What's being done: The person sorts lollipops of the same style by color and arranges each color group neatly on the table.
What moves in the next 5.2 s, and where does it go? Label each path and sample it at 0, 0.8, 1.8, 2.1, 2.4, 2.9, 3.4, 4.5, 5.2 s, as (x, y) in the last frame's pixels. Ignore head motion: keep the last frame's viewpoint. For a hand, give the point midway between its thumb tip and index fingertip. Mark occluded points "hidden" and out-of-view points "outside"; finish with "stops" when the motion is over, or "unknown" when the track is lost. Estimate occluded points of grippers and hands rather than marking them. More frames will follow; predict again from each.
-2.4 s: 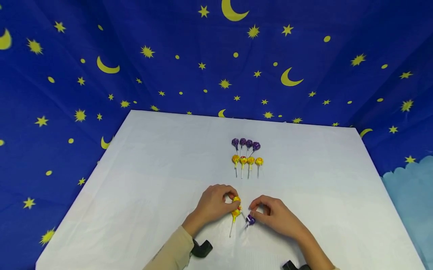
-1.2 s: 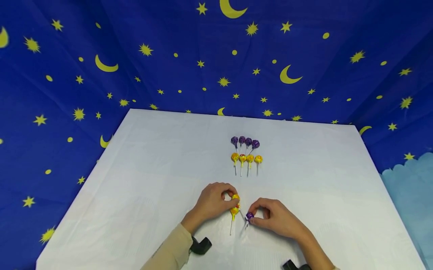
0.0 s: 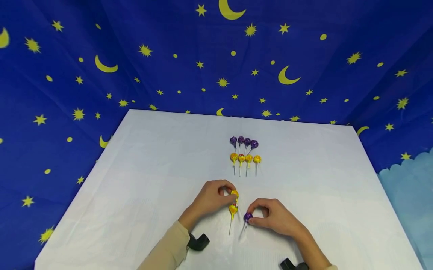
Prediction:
yellow lollipop: (235, 195) (231, 185) (226, 168) (227, 164) (226, 162) (226, 158) stops
left hand: (234, 194) (230, 182) (226, 166) (226, 162) (225, 159) (225, 155) (226, 154) (227, 154) (224, 159)

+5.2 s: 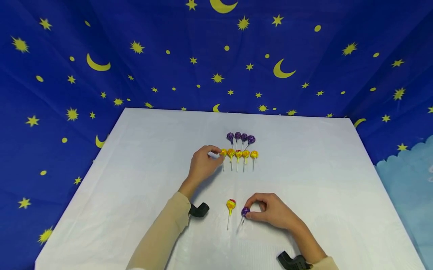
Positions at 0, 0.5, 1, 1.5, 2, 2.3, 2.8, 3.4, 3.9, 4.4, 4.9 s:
purple lollipop: (245, 212) (245, 213) (245, 213) (245, 212) (246, 212) (246, 211) (249, 204) (252, 198) (255, 188) (258, 179) (262, 169)
left hand: (221, 156) (230, 172) (230, 193) (231, 202) stops
right hand: (244, 213) (245, 212) (245, 212) (245, 212) (246, 212) (245, 212) (248, 205) (252, 197) (256, 188) (260, 179) (262, 169)

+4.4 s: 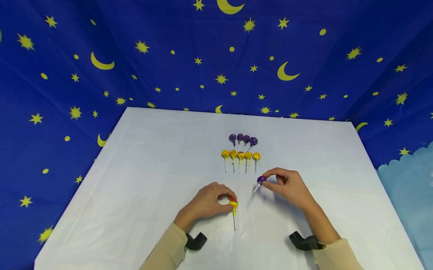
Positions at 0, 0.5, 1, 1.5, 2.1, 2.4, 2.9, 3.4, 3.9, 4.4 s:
purple lollipop: (261, 181) (265, 170) (266, 165) (267, 159) (267, 152) (266, 150) (265, 146) (263, 145) (261, 143) (260, 143)
right hand: (263, 180) (266, 171) (267, 165) (268, 159) (267, 152) (267, 149) (264, 146) (264, 144) stops

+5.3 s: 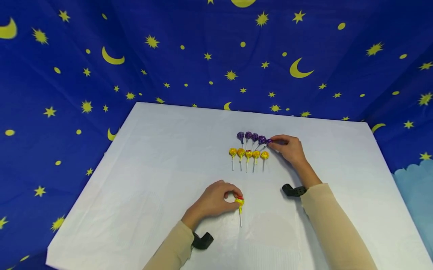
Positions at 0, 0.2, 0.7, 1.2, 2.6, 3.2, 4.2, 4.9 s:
yellow lollipop with red top: (240, 202) (240, 202) (240, 200) (239, 198) (229, 175) (228, 170) (226, 159) (225, 154)
left hand: (239, 202) (239, 202) (239, 200) (239, 197) (229, 174) (227, 169) (226, 157) (224, 153)

